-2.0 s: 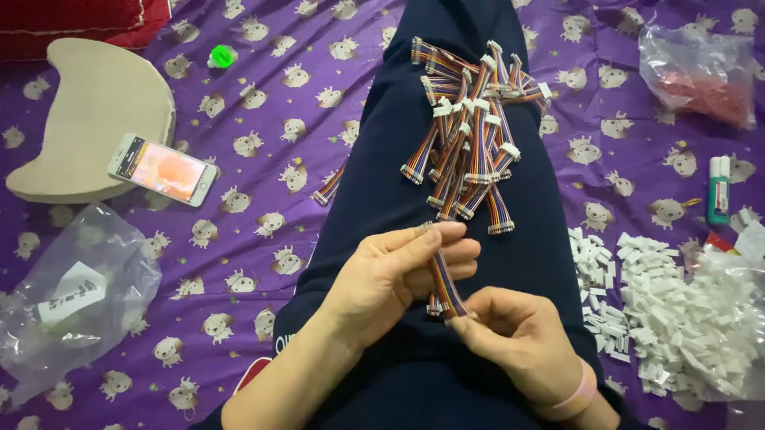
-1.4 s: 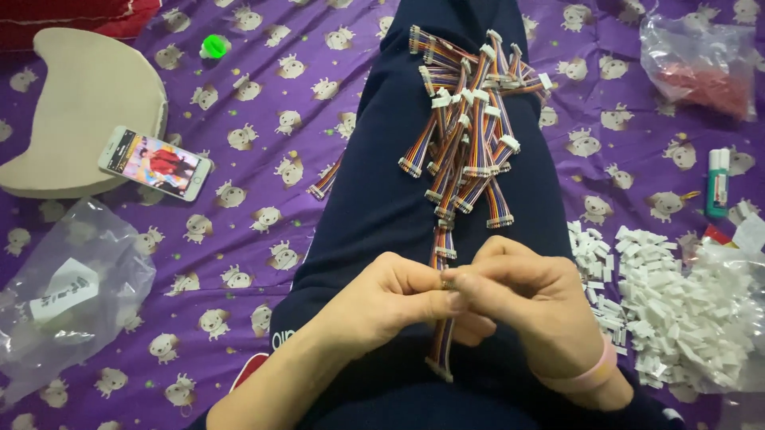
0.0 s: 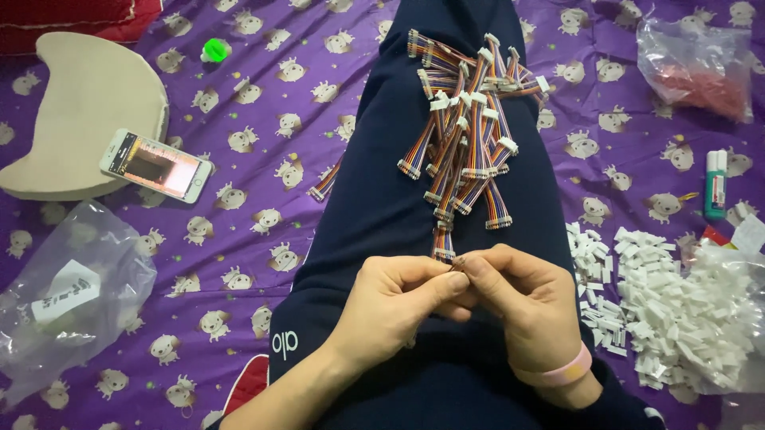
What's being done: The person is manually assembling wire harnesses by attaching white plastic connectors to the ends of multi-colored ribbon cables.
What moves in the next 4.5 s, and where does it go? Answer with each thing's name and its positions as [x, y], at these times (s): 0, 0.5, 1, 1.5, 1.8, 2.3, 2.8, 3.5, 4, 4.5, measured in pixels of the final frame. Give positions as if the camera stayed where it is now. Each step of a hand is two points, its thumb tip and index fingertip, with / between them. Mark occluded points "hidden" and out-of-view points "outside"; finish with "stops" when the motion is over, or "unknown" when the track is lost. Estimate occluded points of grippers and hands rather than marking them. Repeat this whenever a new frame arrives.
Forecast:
left hand: [464, 277]/[471, 289] [466, 283]/[473, 288] [461, 284]/[469, 292] [462, 290]/[474, 304] [455, 285]/[467, 304] [453, 286]/[465, 294] [444, 284]/[458, 291] [445, 311]/[458, 318] [441, 323]/[444, 335] [444, 320]/[438, 338]
right hand: [468, 263]/[457, 267] [465, 265]/[458, 276] [464, 266]/[452, 271] [466, 268]/[456, 271] [464, 268]/[445, 273] [465, 261]/[443, 271] [474, 275]/[449, 240] [460, 307]/[439, 292] [462, 313]/[449, 295] [461, 316]/[449, 297]

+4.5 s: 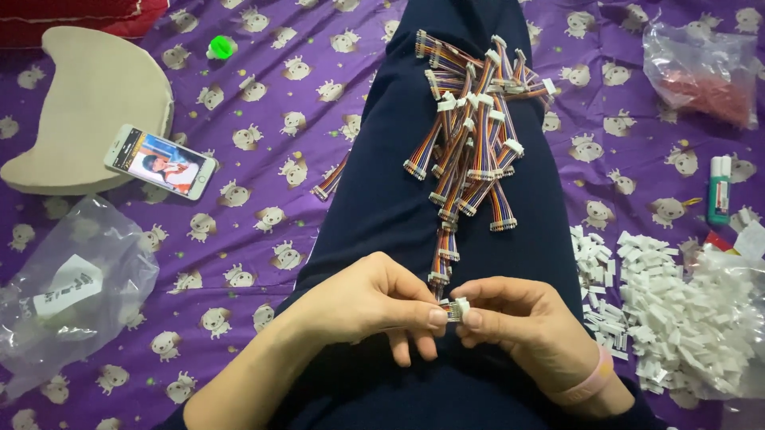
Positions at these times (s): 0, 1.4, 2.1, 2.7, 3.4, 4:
multi-colored ribbon cable: [428, 312] [429, 307] [427, 297] [433, 290] [440, 299] [437, 303]
white plastic connector: [461, 308] [457, 306] [455, 292] [460, 284] [462, 287] [458, 292]
left hand: [448, 321]/[442, 339] [449, 317]/[433, 332] [448, 303]/[443, 319] [462, 293]/[448, 300] [453, 291]/[453, 304] [445, 298]/[431, 323]
right hand: [464, 317]/[453, 298] [464, 309]/[453, 294] [455, 303]/[450, 290] [464, 292]/[456, 284] [465, 293]/[458, 283] [460, 299]/[454, 289]

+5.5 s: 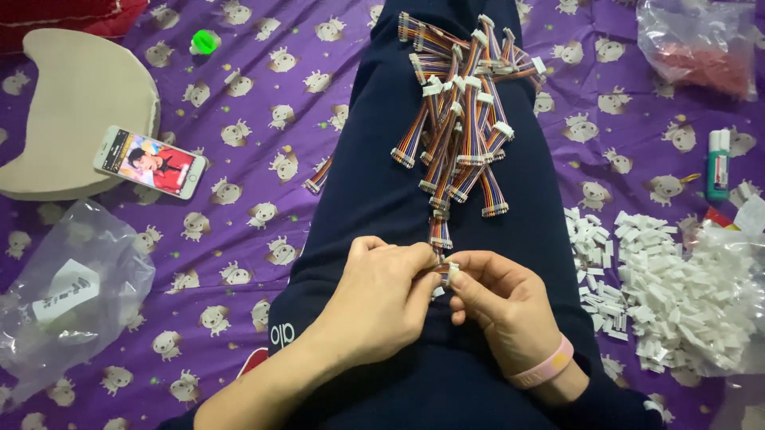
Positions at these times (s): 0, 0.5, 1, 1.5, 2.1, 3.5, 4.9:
multi-colored ribbon cable: [428, 275] [422, 285] [447, 211] hidden hidden hidden hidden
multi-colored ribbon cable: hidden hidden hidden hidden hidden [441, 240] [411, 269]
white plastic connector: [452, 274] [448, 282] [471, 211] hidden hidden hidden hidden
pile of ribbon cables: [463, 111] [463, 111] [463, 111] [470, 113] [474, 99] [461, 97] [461, 97]
left hand: [436, 274]/[428, 289] [427, 266]/[426, 285] [453, 214]/[444, 225] [429, 210]/[462, 152] [463, 198]/[499, 109] [439, 225]/[433, 225] [438, 304]/[443, 278]
right hand: [453, 275]/[447, 267] [446, 286]/[440, 276] [485, 240]/[480, 209] [410, 282]/[437, 229] [435, 246]/[448, 240] [571, 231]/[600, 204] [434, 295]/[413, 309]

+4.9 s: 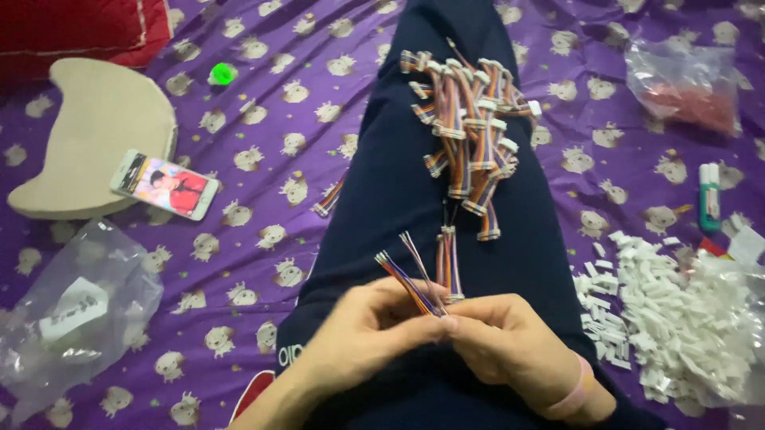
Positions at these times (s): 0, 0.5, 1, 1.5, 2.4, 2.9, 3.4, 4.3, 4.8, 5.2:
multi-colored ribbon cable: [421, 293] [427, 276] [428, 279] [410, 310] [420, 338] [424, 338] [426, 333] [419, 349] [416, 353] [427, 317]
handful of white connectors: hidden [490, 330] [488, 330] [491, 319] [497, 299] [497, 296] [493, 298] [485, 299] [481, 299] [480, 307]
left hand: [449, 327]/[452, 302] [439, 295]/[455, 294] [442, 290]/[463, 294] [429, 273]/[449, 278] [451, 312]/[461, 324] [451, 305]/[464, 320] [447, 308]/[444, 335] [449, 318]/[463, 330] [449, 318]/[460, 338] [436, 303]/[440, 326]
right hand: [442, 319]/[422, 332] [440, 312]/[427, 333] [441, 312]/[429, 328] [460, 293]/[458, 320] [451, 299]/[440, 294] [450, 294]/[444, 291] [451, 298]/[446, 296] [450, 286]/[428, 299] [433, 294]/[433, 311] [445, 281]/[433, 287]

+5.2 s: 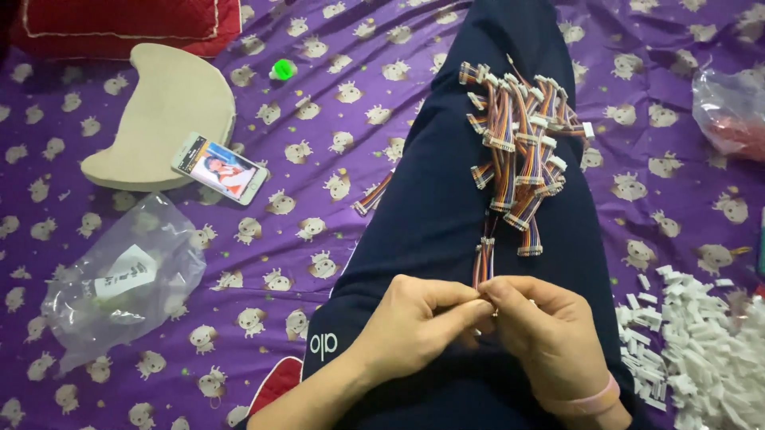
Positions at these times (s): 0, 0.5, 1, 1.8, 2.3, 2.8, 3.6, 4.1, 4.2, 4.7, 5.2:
multi-colored ribbon cable: [475, 320] [468, 322] [468, 329] [465, 330] [469, 322] [462, 343] [450, 332] [448, 330] [446, 328] [444, 321] [446, 319]
white plastic connector: hidden [507, 292] [482, 304] [481, 313] [484, 305] [478, 331] [478, 331] [473, 330] [471, 328] [470, 320] [479, 315]
handful of white connectors: [528, 317] [524, 326] [521, 344] [524, 353] [528, 350] [520, 335] [524, 328] [518, 328] [517, 328] [509, 327] [521, 321]
left hand: [489, 306]/[489, 330] [487, 326]/[497, 335] [482, 338]/[490, 350] [482, 340]/[489, 351] [482, 323]/[494, 326] [475, 352]/[483, 355] [464, 342]/[460, 358] [460, 341]/[451, 355] [460, 335]/[449, 351] [464, 328]/[445, 345] [465, 296]/[458, 324]
right hand: [493, 287]/[479, 292] [519, 288]/[480, 268] [490, 303]/[467, 292] [485, 316]/[464, 302] [494, 311]/[485, 307] [480, 336]/[466, 331] [484, 331]/[471, 321] [480, 329]/[469, 318] [476, 331]/[466, 318] [470, 326]/[464, 316] [480, 314]/[474, 308]

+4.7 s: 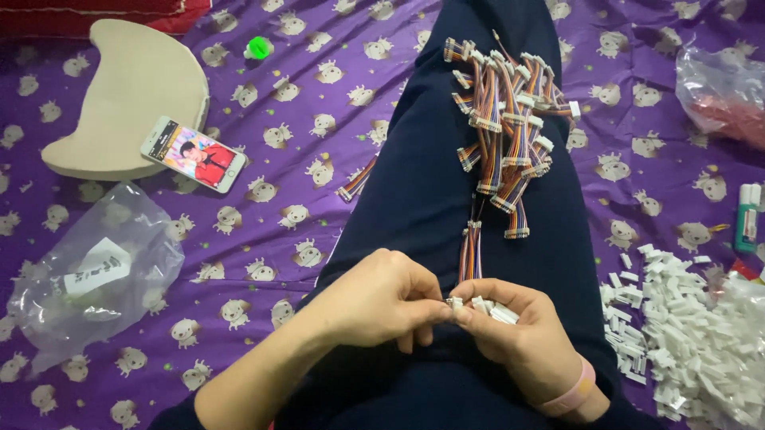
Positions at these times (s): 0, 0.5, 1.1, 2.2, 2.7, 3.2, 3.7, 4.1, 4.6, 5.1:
multi-colored ribbon cable: [430, 308] [433, 306] [440, 309] [435, 307] [436, 301] [446, 293] [447, 295] [456, 283] [480, 156] [480, 156]
multi-colored ribbon cable: [471, 254] [471, 254] [471, 254] [471, 254] [471, 254] [471, 254] [471, 254] [471, 254] [476, 251] [495, 256]
white plastic connector: [457, 306] [466, 300] [469, 302] [460, 306] [462, 301] [469, 292] [470, 294] [483, 284] [470, 119] [470, 119]
handful of white connectors: [496, 312] [507, 305] [510, 307] [499, 310] [504, 306] [508, 298] [510, 301] [523, 293] hidden hidden
left hand: [451, 315]/[432, 333] [452, 283]/[445, 311] [453, 288]/[451, 314] [454, 309]/[426, 334] [448, 303]/[438, 304] [458, 290]/[447, 302] [459, 287]/[445, 294] [476, 277]/[464, 285] [487, 267]/[484, 271] [505, 276]/[500, 297]
right hand: [457, 312]/[451, 302] [467, 300]/[460, 293] [470, 302]/[462, 296] [461, 309]/[453, 300] [464, 305]/[456, 295] [472, 297]/[464, 284] [473, 298]/[464, 288] [486, 285]/[480, 277] [470, 291]/[485, 285] [508, 283]/[512, 299]

